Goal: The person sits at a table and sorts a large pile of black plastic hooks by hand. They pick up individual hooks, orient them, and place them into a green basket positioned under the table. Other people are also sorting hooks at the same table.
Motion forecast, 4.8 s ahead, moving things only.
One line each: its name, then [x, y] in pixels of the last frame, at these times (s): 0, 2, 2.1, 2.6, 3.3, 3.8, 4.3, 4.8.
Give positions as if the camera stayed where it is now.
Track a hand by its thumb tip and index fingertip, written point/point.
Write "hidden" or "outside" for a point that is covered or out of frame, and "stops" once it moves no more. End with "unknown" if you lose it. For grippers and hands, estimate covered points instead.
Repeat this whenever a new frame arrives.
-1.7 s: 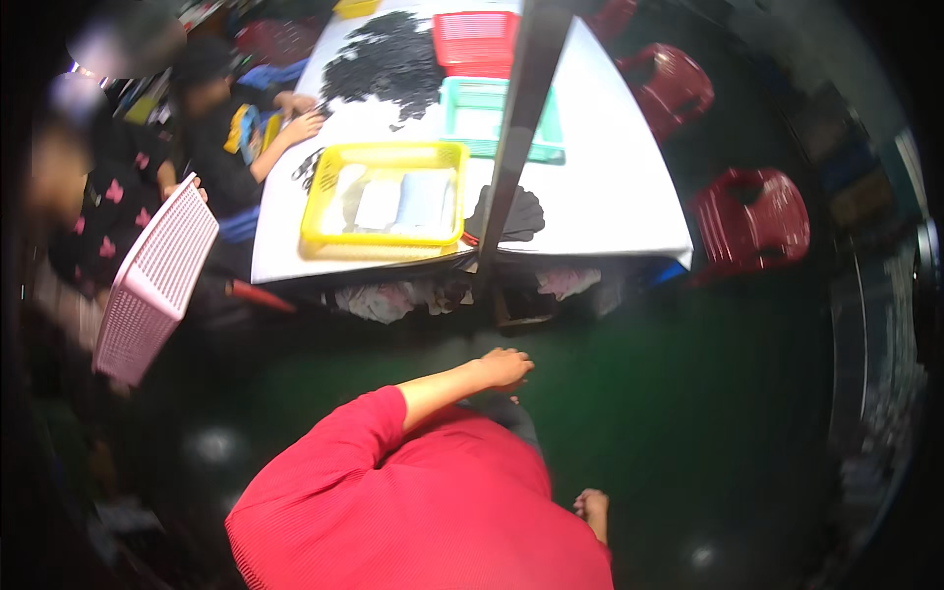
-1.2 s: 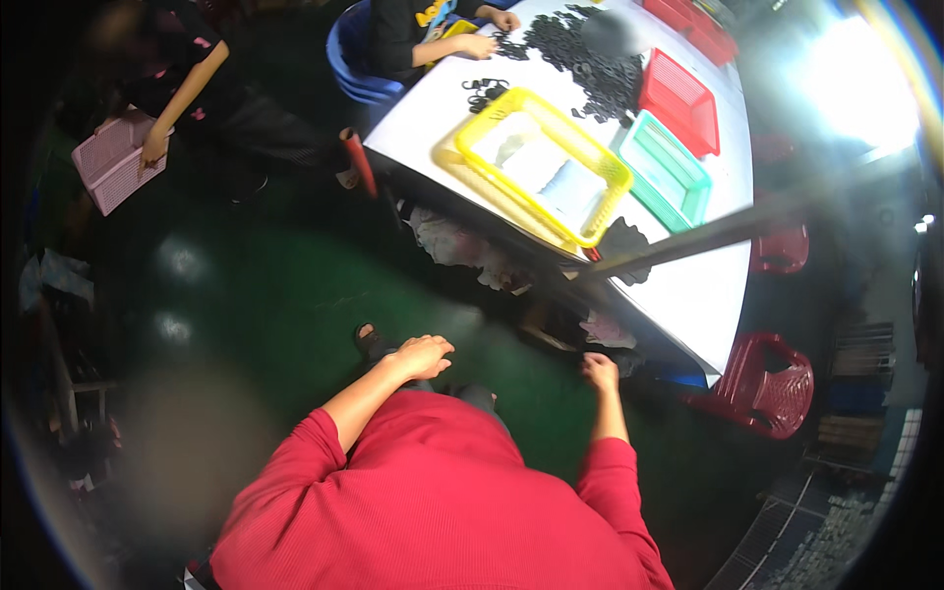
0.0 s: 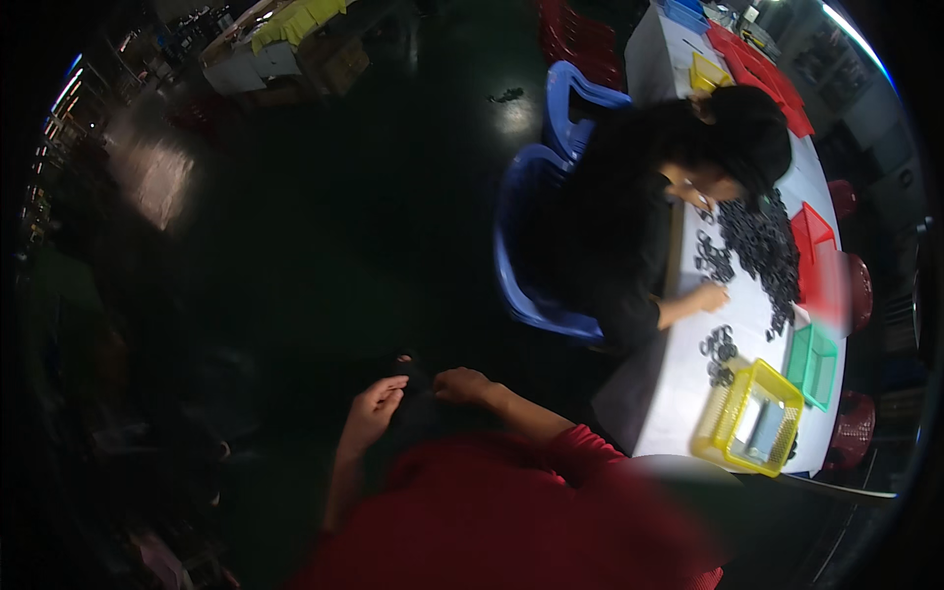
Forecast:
stack of red plastic chairs: [578, 37] [575, 11] [575, 10] [584, 12] [590, 22] stops
blue plastic chair: [578, 106] [578, 106] [578, 106] [578, 106] [578, 106] [587, 117] [578, 116] [529, 106]
left hand: [399, 391]/[406, 378] outside outside outside outside [564, 88]/[552, 99] [549, 85]/[548, 84] [493, 66]/[493, 67]
right hand: [438, 395]/[437, 390] [561, 45]/[564, 55] [561, 43]/[565, 53] [570, 33]/[572, 41] [537, 57]/[527, 63] [453, 136]/[452, 140] [506, 139]/[507, 145] [514, 141]/[514, 147]

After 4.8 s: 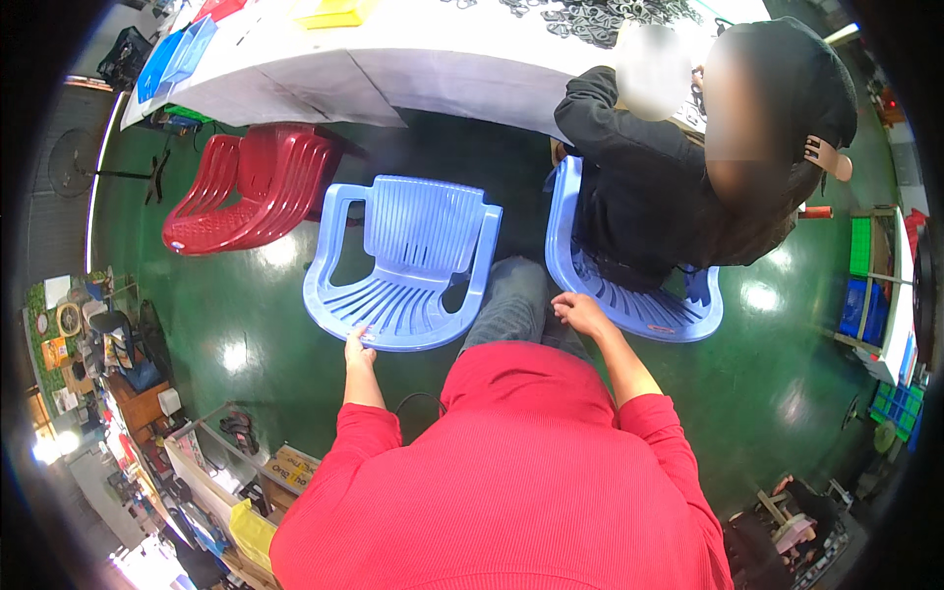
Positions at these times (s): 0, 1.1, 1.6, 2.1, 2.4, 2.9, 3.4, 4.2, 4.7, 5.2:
blue plastic chair: [406, 265] [351, 177] stops
left hand: [361, 323]/[358, 321] [497, 41]/[499, 35] outside outside outside outside outside [458, 46]/[476, 27] [475, 58]/[487, 28] [383, 165]/[388, 164]
right hand: [555, 308]/[552, 304] [532, 211]/[524, 204] [505, 88]/[507, 93] [537, 14]/[537, 17] outside [715, 5]/[712, 14] outside outside [527, 4]/[533, 2] [530, 16]/[534, 14]

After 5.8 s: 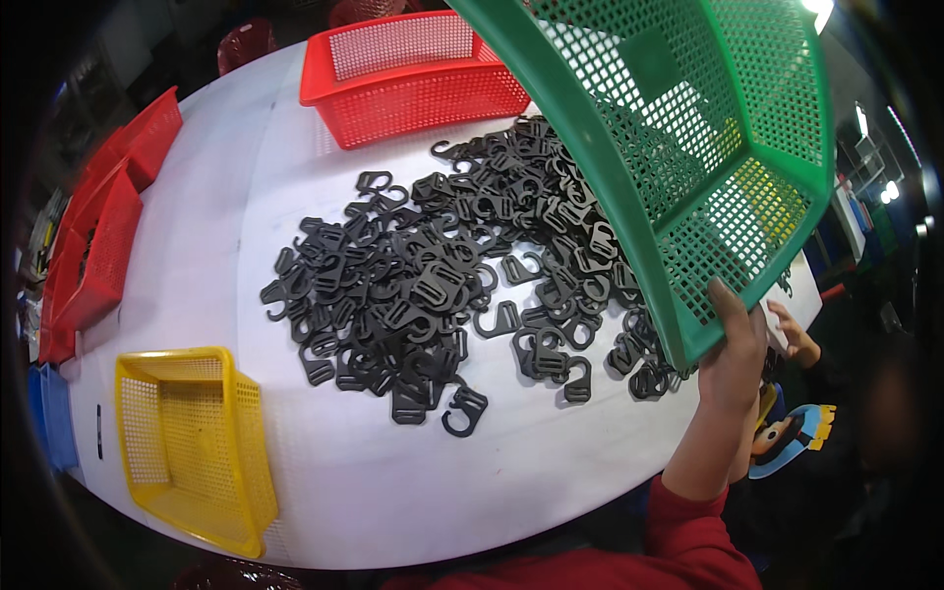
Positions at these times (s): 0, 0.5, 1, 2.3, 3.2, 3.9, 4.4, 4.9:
green plastic basket: [679, 147] [630, 352] [506, 573] [513, 561] stops
black plastic hook: hidden hidden hidden [529, 458] [521, 486] stops
black plastic hook: hidden hidden hidden [539, 339] [538, 363] [550, 394] stops
black plastic hook: hidden hidden hidden hidden hidden [464, 399] [480, 450] [477, 454]
left hand: [405, 513]/[404, 506] [394, 497]/[394, 485] outside/[399, 556] [506, 427]/[511, 414] [492, 371]/[481, 354] [455, 419]/[446, 392] [469, 427]/[461, 407] [446, 418]/[462, 401]
right hand: [717, 280]/[709, 253] [721, 471]/[732, 441] [608, 560]/[599, 539] [588, 397]/[584, 377] [578, 349]/[550, 348] [562, 356]/[517, 345] [562, 354]/[521, 344] [572, 339]/[532, 343]

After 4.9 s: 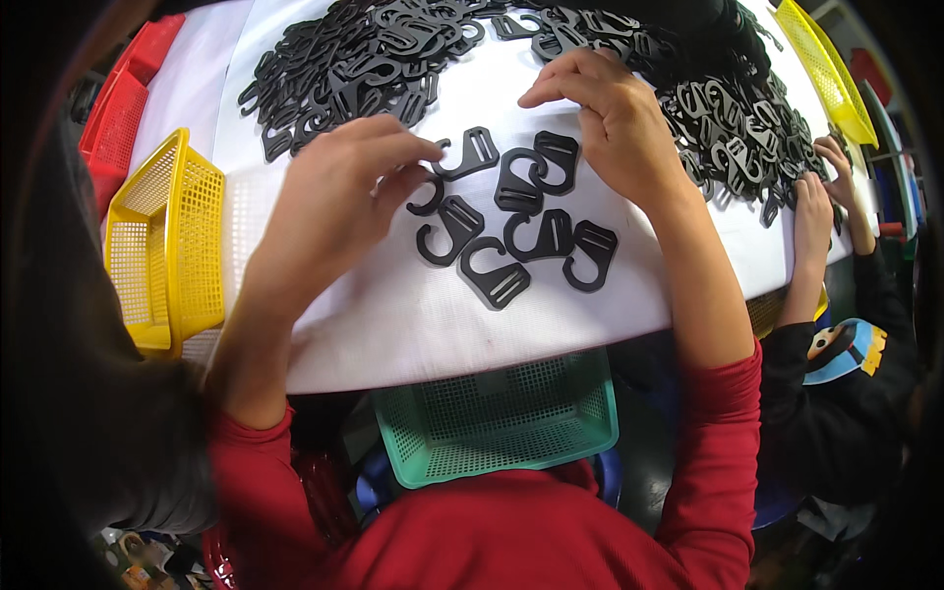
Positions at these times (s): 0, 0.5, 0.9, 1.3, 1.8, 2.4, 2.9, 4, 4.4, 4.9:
black plastic hook: [519, 181] [519, 181] [519, 175] [516, 184] [516, 176] [485, 193] [465, 236] stops
black plastic hook: [553, 162] [553, 162] [553, 162] [553, 162] [553, 162] [525, 171] [512, 211] [517, 227] [520, 217] [548, 209]
black plastic hook: [448, 230] hidden hidden hidden [449, 222] [429, 324] stops
black plastic hook: [423, 189] hidden hidden hidden [397, 183] [383, 247] [383, 247] [418, 263] [415, 257] [385, 257]
left hand: [412, 175]/[434, 152] [442, 232]/[492, 197] [448, 236]/[496, 200] [443, 232]/[495, 202] [407, 249]/[443, 185] [358, 267]/[367, 203] [495, 320]/[488, 214] [385, 269]/[405, 223] [415, 264]/[401, 218] [392, 277]/[392, 247]
right hand: [587, 106]/[533, 98] [571, 182]/[514, 165] [580, 195]/[524, 172] [582, 200]/[522, 171] [610, 220]/[572, 172] [584, 248]/[533, 209] [576, 250]/[545, 213] [554, 256]/[534, 221] [519, 225]/[530, 197] [579, 186]/[582, 204]

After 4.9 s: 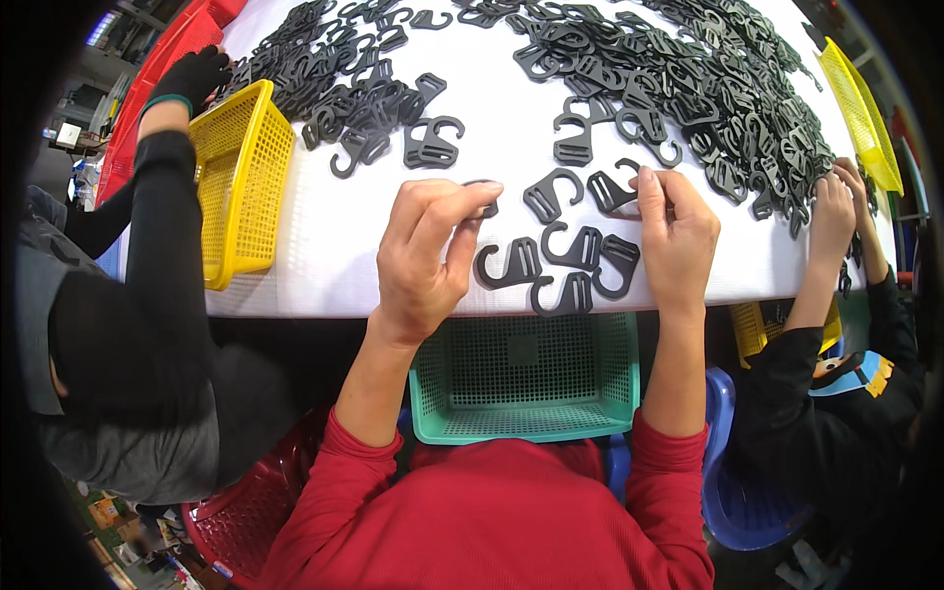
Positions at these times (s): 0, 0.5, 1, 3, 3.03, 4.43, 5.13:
black plastic hook: [615, 189] [615, 190] [607, 190] [672, 215] [671, 220] [668, 208] [668, 208]
black plastic hook: [509, 263] [509, 263] [509, 263] [518, 260] [517, 259] [507, 222] hidden
left hand: [476, 223]/[494, 188] [482, 233]/[514, 222] [486, 239]/[509, 231] [512, 278]/[520, 246] [509, 275]/[516, 241] [487, 236]/[481, 206] [455, 204]/[447, 188]
right hand: [643, 173]/[642, 190] [645, 178]/[652, 205] [630, 181]/[642, 166] [667, 227]/[680, 210] [657, 232]/[670, 211] [586, 250]/[590, 230] [540, 202]/[539, 173]

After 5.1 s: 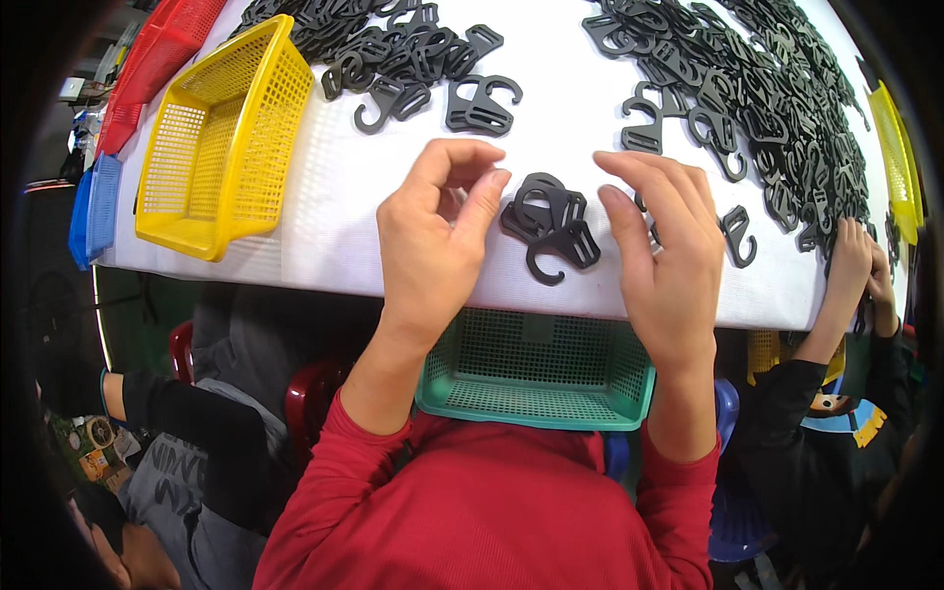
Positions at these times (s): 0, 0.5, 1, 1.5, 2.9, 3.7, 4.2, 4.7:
black plastic hook: hidden hidden hidden hidden [612, 131] [612, 131] [600, 160] [578, 170]
left hand: [500, 179]/[493, 159] [529, 238]/[516, 183] [531, 231]/[544, 194] [578, 261]/[606, 197] [536, 172]/[554, 133] [529, 194]/[540, 154] [592, 162]/[588, 144] [551, 197]/[547, 139]
right hand: [601, 196]/[606, 163] [643, 230]/[645, 197] [567, 195]/[576, 205] [603, 265]/[634, 211] [664, 199]/[668, 172] [667, 153]/[673, 114] [649, 232]/[662, 201] [675, 240]/[702, 201]

